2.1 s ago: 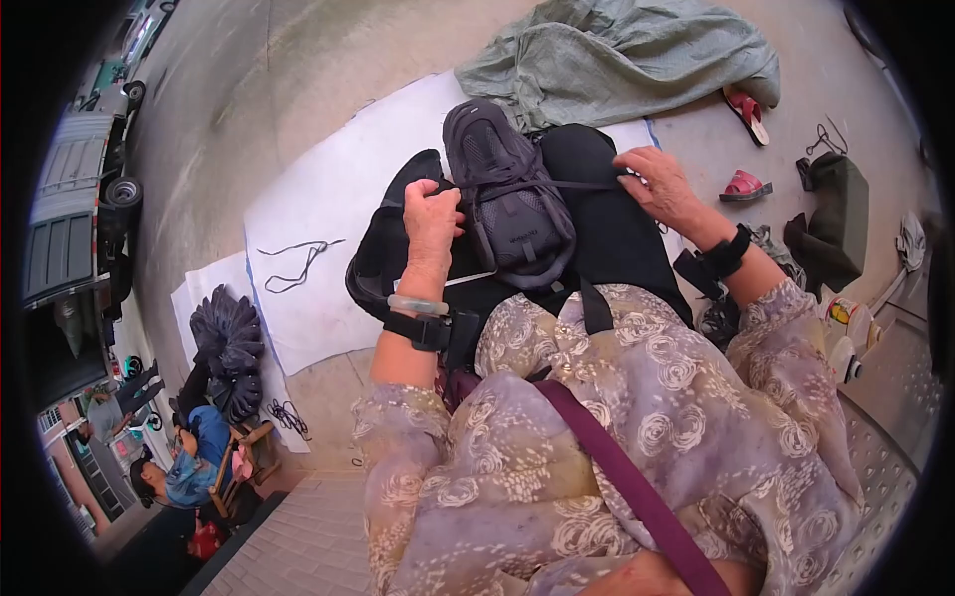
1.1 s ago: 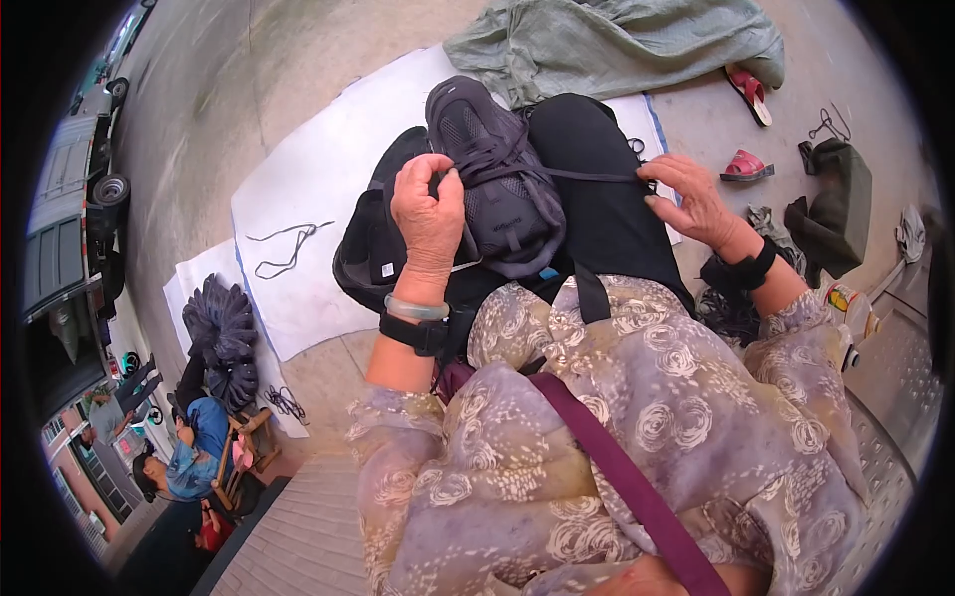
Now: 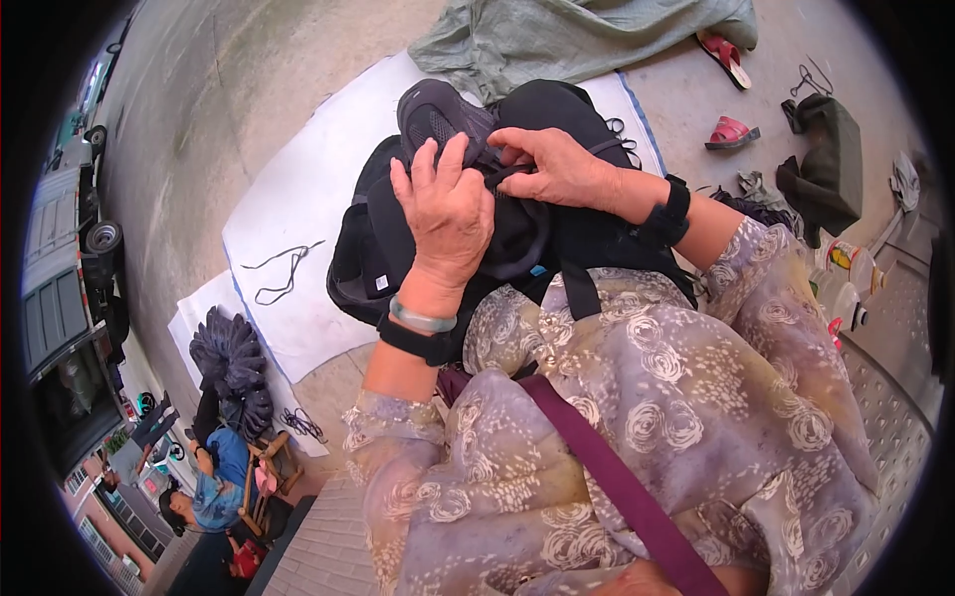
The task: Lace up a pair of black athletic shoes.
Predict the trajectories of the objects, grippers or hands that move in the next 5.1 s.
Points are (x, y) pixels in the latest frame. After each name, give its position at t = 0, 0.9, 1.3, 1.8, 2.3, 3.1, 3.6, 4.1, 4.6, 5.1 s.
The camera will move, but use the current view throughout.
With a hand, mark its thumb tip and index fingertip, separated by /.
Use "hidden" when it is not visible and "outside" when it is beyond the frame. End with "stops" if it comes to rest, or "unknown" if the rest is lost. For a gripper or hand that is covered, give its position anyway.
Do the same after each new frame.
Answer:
dark gray athletic shoe: (477, 152) (477, 177) stops
dark flat shoelace: (492, 167) (469, 171) (473, 167) (468, 176) (474, 173) (479, 167) (475, 169) (477, 165) (469, 166) (467, 165)
left hand: (475, 183)/(473, 184) (412, 223)/(406, 214) (453, 196)/(445, 184) (386, 269)/(382, 275) (342, 291)/(335, 281) (267, 346)/(281, 356) (419, 190)/(434, 196) (446, 197)/(458, 203) (429, 195)/(439, 199) (408, 209)/(410, 205)
right hand: (508, 184)/(493, 142) (509, 155)/(498, 147) (506, 145)/(531, 152) (514, 155)/(515, 151) (637, 135)/(632, 119) (779, 57)/(777, 72) (520, 125)/(526, 141) (513, 156)/(511, 150) stops

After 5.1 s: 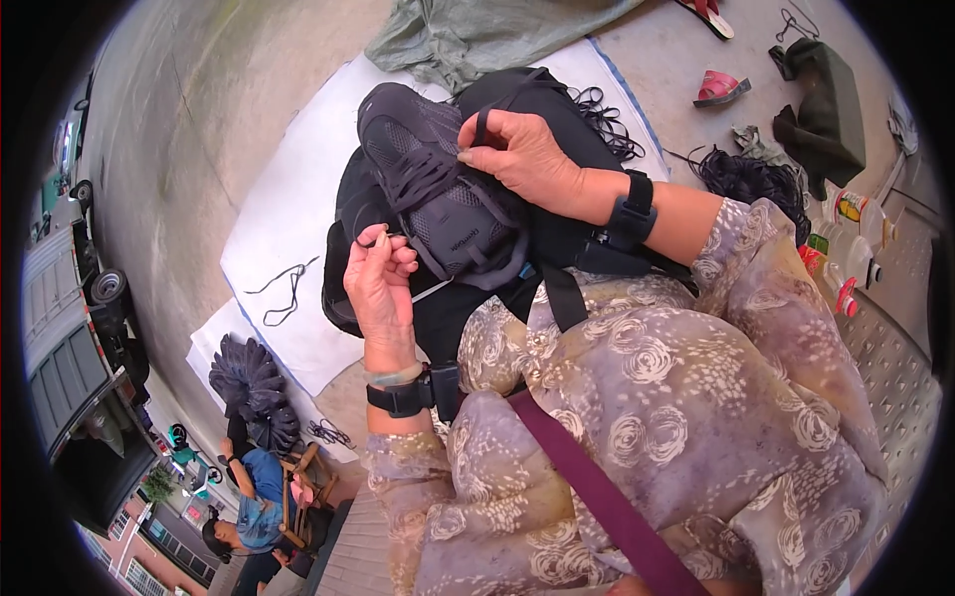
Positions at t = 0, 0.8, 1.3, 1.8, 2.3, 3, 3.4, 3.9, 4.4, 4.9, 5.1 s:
dark gray athletic shoe: (440, 185) (428, 192) (419, 196) (401, 177) (391, 184) (416, 192) (421, 188) (421, 188) (415, 175) stops
dark flat shoelace: (427, 179) (422, 176) (418, 180) (399, 199) (401, 191) (417, 176) (422, 176) (418, 179) (414, 173) (407, 182) (411, 180)
left hand: (375, 234)/(378, 228) (401, 220)/(404, 226) (438, 222)/(392, 211) (415, 225)/(403, 209) (483, 211)/(483, 197) (423, 232)/(419, 223) (432, 224)/(429, 217) (427, 220)/(424, 214) (428, 227)/(427, 216) (417, 220)/(413, 213) (424, 214)/(419, 205)
right hand: (466, 158)/(465, 149) (476, 161)/(498, 153) (455, 179)/(452, 171) (427, 209)/(425, 205) (524, 204)/(530, 198) (471, 210)/(459, 190) (464, 205)/(454, 185) (466, 190)/(452, 175) (455, 192)/(443, 179) (444, 198)/(432, 190) (444, 194)/(432, 194)

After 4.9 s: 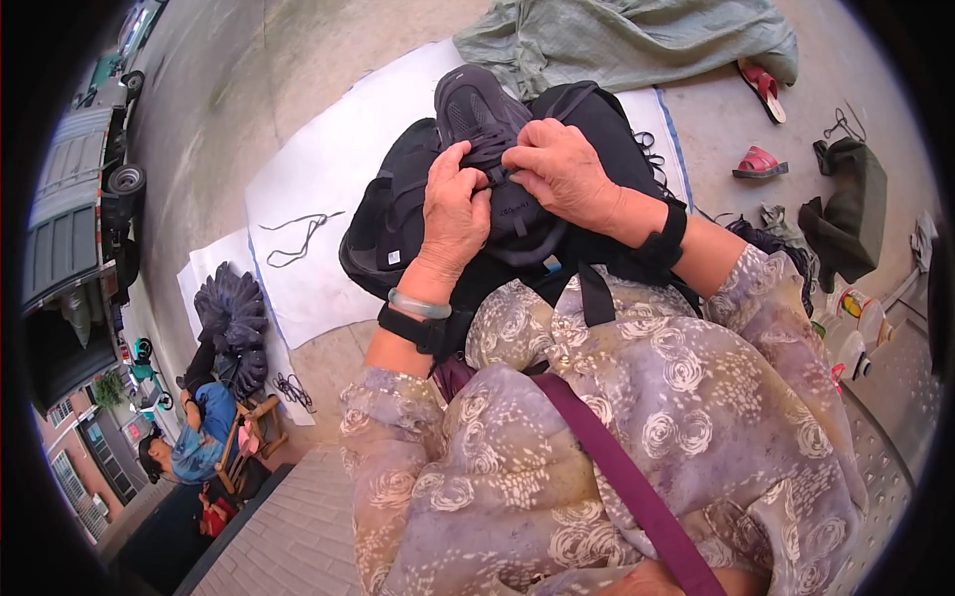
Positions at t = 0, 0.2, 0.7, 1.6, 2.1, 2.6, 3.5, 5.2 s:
dark gray athletic shoe: (492, 158) (496, 154) (504, 164) (499, 169) (505, 160) (500, 161) (500, 148) (512, 188)
dark flat shoelace: (489, 152) (493, 151) (517, 151) (515, 159) (518, 156) (505, 150) (510, 150) (423, 221)
left hand: (485, 190)/(484, 183) (493, 187)/(492, 176) (472, 165)/(474, 143) (438, 192)/(445, 172) (484, 156)/(480, 149) (476, 154)/(472, 150) (487, 167)/(485, 164) (362, 260)/(368, 275)
right hand: (520, 177)/(512, 165) (519, 175)/(508, 171) (631, 145)/(629, 136) (758, 165)/(763, 166) (550, 170)/(549, 138) (532, 200)/(545, 156) (531, 173)/(523, 150) (458, 162)/(473, 164)

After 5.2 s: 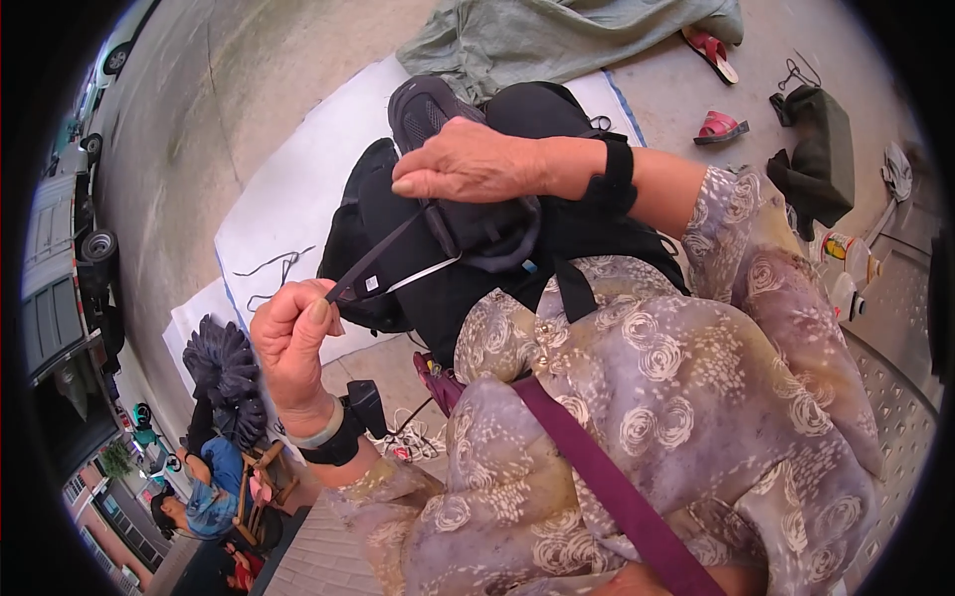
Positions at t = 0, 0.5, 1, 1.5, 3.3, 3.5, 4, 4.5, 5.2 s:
dark gray athletic shoe: (466, 201) (498, 204) (498, 204) (452, 174) (453, 172) (453, 171) (465, 173) stops
dark flat shoelace: (380, 250) (385, 263) (433, 195) (460, 162) (449, 168) (448, 168) (456, 163) stops
left hand: (325, 300)/(335, 313) (366, 280)/(353, 300) (381, 200)/(387, 202) (437, 214)/(430, 206) (462, 204)/(452, 192) (462, 198)/(452, 191) (318, 252)/(311, 252) (415, 218)/(406, 196) (326, 312)/(322, 307)
right hand: (406, 186)/(424, 184) (360, 250)/(383, 267) unknown

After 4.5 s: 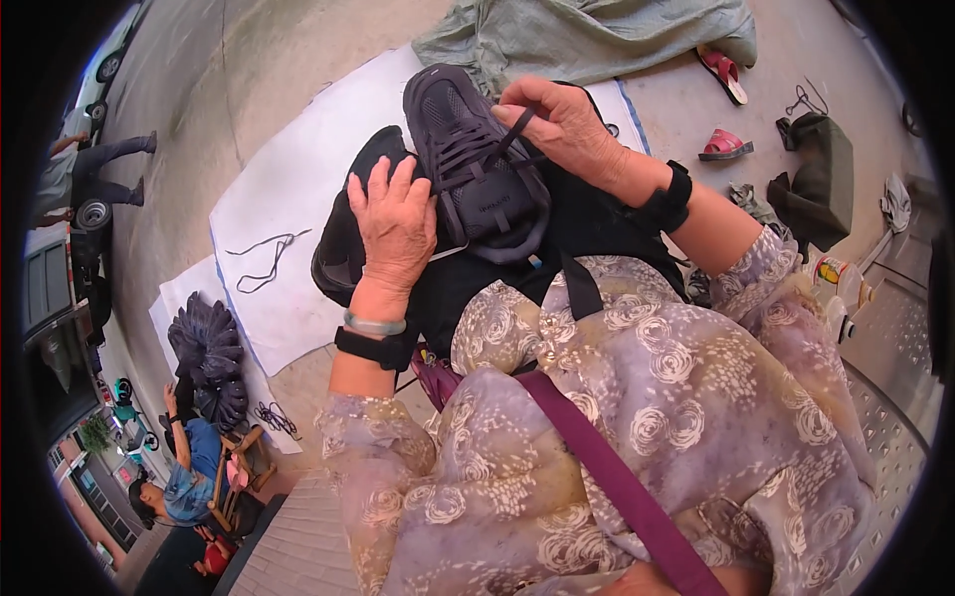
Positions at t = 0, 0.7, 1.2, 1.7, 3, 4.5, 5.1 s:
left hand: (421, 204)/(415, 181) (319, 297)/(315, 291) (218, 306)/(214, 296) (394, 248)/(381, 206) (229, 344)/(235, 347) (337, 243)/(328, 261) (342, 255)/(343, 239)
right hand: (500, 116)/(507, 111) (592, 155)/(592, 147) (606, 177)/(614, 173) (611, 139)/(605, 128) (548, 154)/(545, 168) (511, 147)/(511, 148) (509, 148)/(510, 149)

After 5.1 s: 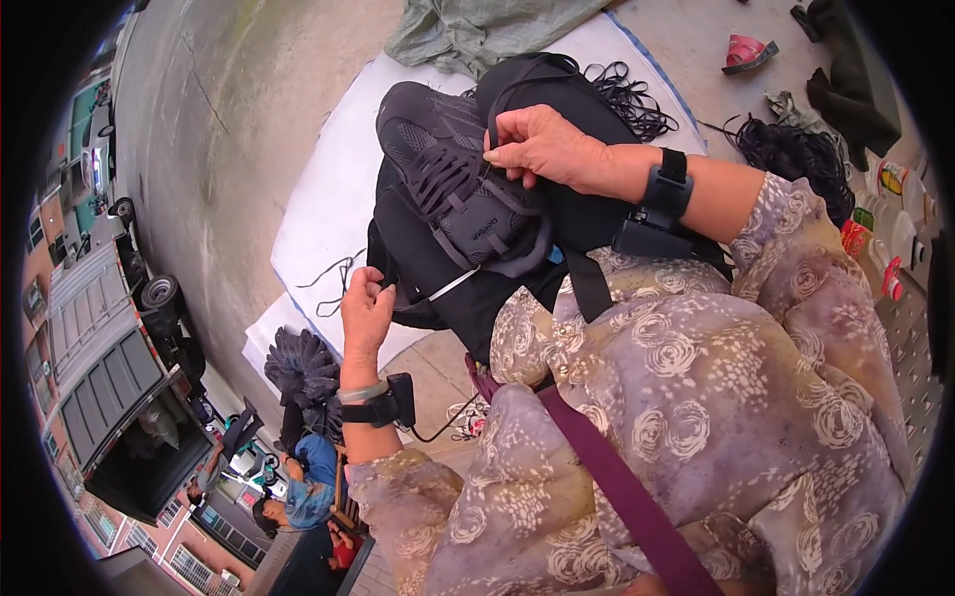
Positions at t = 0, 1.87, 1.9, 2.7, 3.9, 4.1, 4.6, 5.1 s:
left hand: (382, 291)/(379, 277) (388, 251)/(413, 260) (386, 251)/(410, 259) (389, 252)/(407, 256) (410, 240)/(411, 231) (411, 232)/(411, 224) (421, 218)/(418, 208) (430, 210)/(420, 199)
right hand: (485, 159)/(487, 159) (464, 153)/(450, 151) (461, 154)/(446, 152) (496, 172)/(481, 172) (475, 167)/(489, 158) (481, 161)/(495, 150) (494, 186)/(490, 156) (496, 178)/(483, 159)

